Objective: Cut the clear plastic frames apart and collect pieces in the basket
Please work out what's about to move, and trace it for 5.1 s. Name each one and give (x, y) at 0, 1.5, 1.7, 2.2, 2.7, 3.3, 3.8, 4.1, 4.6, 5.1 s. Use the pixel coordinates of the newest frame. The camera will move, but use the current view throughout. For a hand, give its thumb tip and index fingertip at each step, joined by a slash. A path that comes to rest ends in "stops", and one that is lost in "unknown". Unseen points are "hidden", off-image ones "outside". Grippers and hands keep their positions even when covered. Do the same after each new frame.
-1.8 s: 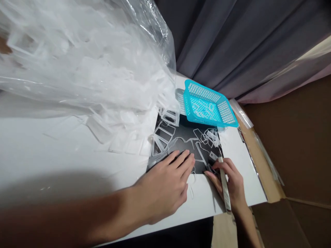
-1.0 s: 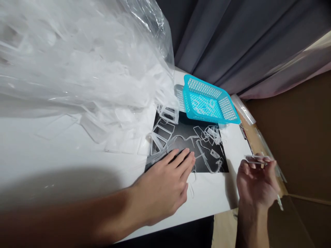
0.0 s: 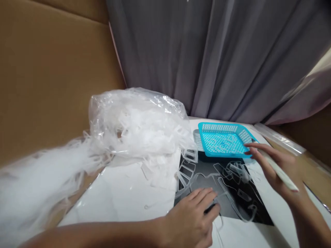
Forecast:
slim white craft knife: (278, 171) (296, 192) (262, 191) (267, 204) (229, 200) (263, 206) (272, 221) (274, 238) (250, 183) (251, 199)
strip of clear plastic frames: (184, 176) (184, 176) (184, 176) (188, 175) (198, 182) (205, 193) (206, 183) (202, 186) (203, 184) (198, 184)
thin clear plastic offcut strip: (233, 203) (233, 203) (232, 192) (243, 195) (259, 202) stops
left hand: (215, 229)/(219, 209) (238, 225)/(258, 204) (218, 190)/(223, 175) (185, 190)/(179, 190) (204, 205)/(204, 211) (194, 206)/(195, 192) (179, 181)/(185, 178) (172, 184)/(181, 181) (214, 210)/(218, 202) (215, 219)/(216, 196)
right hand: (250, 151)/(246, 148) (282, 180)/(285, 180) (239, 187)/(251, 178) (260, 182)/(260, 189) (220, 183)/(223, 190) (246, 188)/(252, 190) (252, 202)/(256, 206) (242, 214)/(251, 224) (226, 178)/(230, 178) (223, 195)/(226, 198)

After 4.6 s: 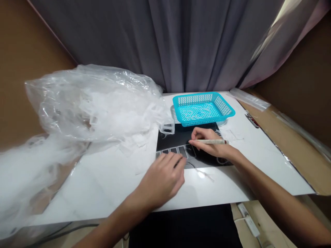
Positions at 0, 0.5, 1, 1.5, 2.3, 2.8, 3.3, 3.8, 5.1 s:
slim white craft knife: (209, 142) (209, 153) (207, 154) (206, 155) (202, 152) (206, 162) (206, 179) (221, 126) (196, 162)
strip of clear plastic frames: (173, 152) (170, 153) (167, 154) (167, 154) (166, 156) (166, 155) (167, 156) (161, 156) (158, 157)
single clear plastic frame: hidden hidden (188, 147) (188, 147) (188, 147) (188, 147) (190, 149) (209, 113) hidden
left hand: (180, 169)/(185, 162) (184, 175)/(185, 159) (182, 176)/(185, 161) (183, 176)/(186, 160) (182, 177)/(184, 161) (182, 174)/(184, 161) (182, 176)/(184, 162) (181, 177)/(184, 163) (175, 179)/(177, 166)
right hand: (190, 143)/(195, 143) (189, 156)/(192, 158) (189, 160)/(188, 161) (189, 160)/(188, 162) (186, 161)/(186, 161) (187, 162)/(187, 164) (190, 163)/(188, 169) (206, 117)/(206, 119) (176, 163)/(179, 165)

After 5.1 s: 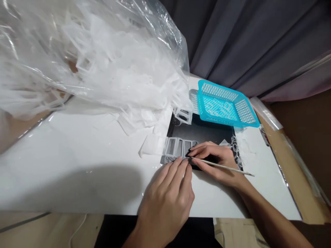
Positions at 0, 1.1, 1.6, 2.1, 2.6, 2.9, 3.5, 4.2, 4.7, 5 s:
slim white craft knife: (223, 167) (221, 186) (224, 175) (257, 129) (211, 172) (209, 168) (207, 164) (207, 178) (214, 157) (213, 157)
single clear plastic frame: hidden (189, 149) (195, 146) (236, 111) hidden hidden hidden hidden hidden hidden
left hand: (187, 180)/(192, 164) (189, 182)/(191, 166) (189, 184)/(191, 166) (189, 190)/(195, 170) (179, 186)/(180, 167) (180, 185)/(181, 165) (182, 184)/(182, 163) (185, 185)/(183, 163) (181, 184)/(183, 161) (180, 183)/(182, 161)
right hand: (192, 161)/(196, 164) (194, 166)/(193, 170) (207, 147)/(205, 152) (236, 113)/(238, 116) (182, 163)/(184, 167) (182, 162)/(183, 165) (182, 160)/(186, 165) (184, 163)/(181, 165) (185, 157)/(189, 159) (184, 157)/(188, 159)

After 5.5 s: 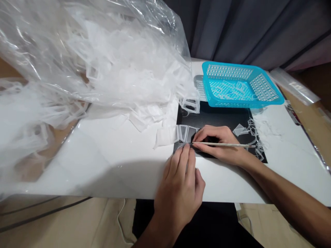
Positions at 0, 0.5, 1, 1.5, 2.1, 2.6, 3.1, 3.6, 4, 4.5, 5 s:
slim white craft knife: (223, 145) (226, 146) (226, 147) (224, 146) (225, 151) (225, 142) (226, 144) (236, 142) (236, 142) (236, 140) (237, 143)
left hand: (194, 169)/(193, 149) (194, 170)/(195, 147) (194, 169)/(194, 147) (194, 167)/(193, 145) (195, 167)/(193, 146) (194, 168)/(192, 146) (193, 166)/(191, 145) (197, 169)/(198, 146) stops
right hand: (193, 145)/(197, 148) (196, 144)/(203, 151) (197, 145)/(202, 151) (197, 145)/(201, 151) (197, 144)/(196, 151) (195, 143)/(199, 148) (197, 143)/(200, 146) (203, 141)/(207, 144) (204, 144)/(208, 147) (206, 145)/(208, 148) (203, 143)/(210, 150)

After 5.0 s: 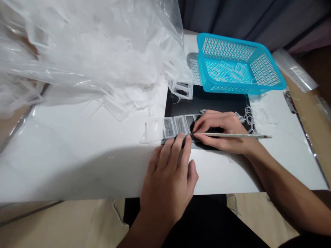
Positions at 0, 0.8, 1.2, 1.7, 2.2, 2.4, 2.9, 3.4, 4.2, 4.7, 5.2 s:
slim white craft knife: (233, 136) (229, 156) (232, 138) (231, 133) (212, 161) (225, 153) (231, 146) (217, 167) (266, 126) (301, 65) (238, 140)
single clear plastic frame: hidden hidden hidden hidden hidden hidden hidden (189, 124) (222, 104) (275, 37) hidden
left hand: (188, 159)/(190, 137) (192, 161)/(191, 139) (191, 159)/(190, 137) (191, 156)/(191, 135) (191, 156)/(191, 136) (190, 156)/(191, 135) (192, 158)/(190, 136) (192, 159)/(190, 138) (190, 159)/(190, 135) (188, 158)/(190, 134) (186, 155)/(184, 130)
right hand: (194, 136)/(202, 143) (196, 138)/(193, 144) (194, 134)/(196, 140) (195, 132)/(198, 137) (198, 134)/(195, 140) (201, 128)/(200, 134) (195, 135)/(197, 141) (197, 139)/(193, 143) (237, 97)/(234, 104) (272, 58)/(273, 63) (204, 135)/(206, 138)

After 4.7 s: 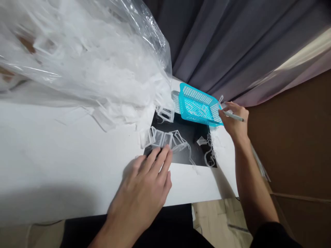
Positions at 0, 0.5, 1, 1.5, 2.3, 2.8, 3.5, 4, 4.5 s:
slim white craft knife: (233, 116) (205, 156) (208, 152) (199, 147) (198, 162) (189, 173) (198, 162) (223, 114) (202, 149)
single clear plastic frame: hidden hidden hidden hidden hidden (179, 140) (179, 141) (206, 110) hidden
right hand: (221, 109)/(221, 112) (182, 152)/(183, 155) (185, 146)/(187, 150) (176, 150)/(179, 153) (177, 152)/(178, 155) (178, 150)/(175, 152) (185, 142)/(181, 146) (210, 108)/(210, 111) (179, 149)/(180, 151)

